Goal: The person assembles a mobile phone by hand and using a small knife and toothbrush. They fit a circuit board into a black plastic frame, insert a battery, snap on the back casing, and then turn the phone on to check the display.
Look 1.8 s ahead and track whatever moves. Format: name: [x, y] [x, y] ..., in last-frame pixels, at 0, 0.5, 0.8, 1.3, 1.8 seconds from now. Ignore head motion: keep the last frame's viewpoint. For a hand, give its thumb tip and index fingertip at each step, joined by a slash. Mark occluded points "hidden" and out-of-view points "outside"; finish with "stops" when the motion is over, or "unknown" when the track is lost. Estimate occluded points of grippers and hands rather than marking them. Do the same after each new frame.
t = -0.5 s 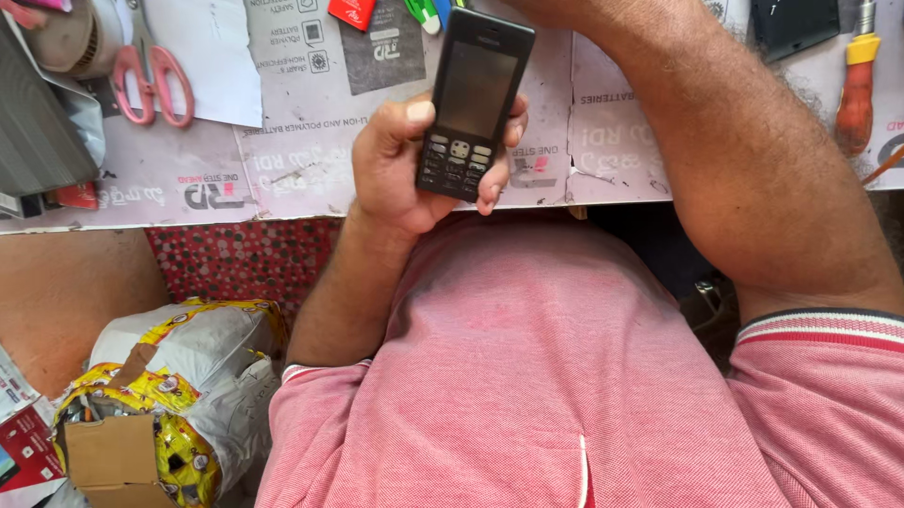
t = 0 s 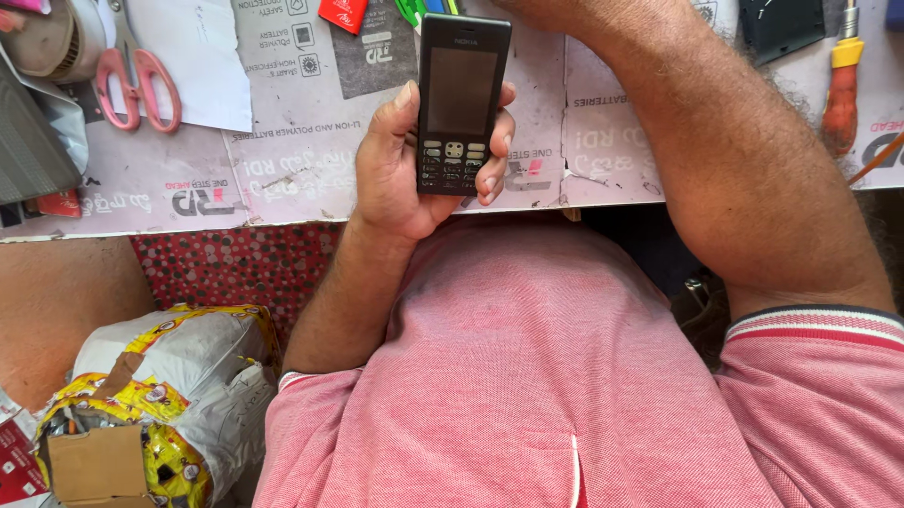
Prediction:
left hand: [399, 82]/[502, 100] [410, 98]/[511, 105] stops

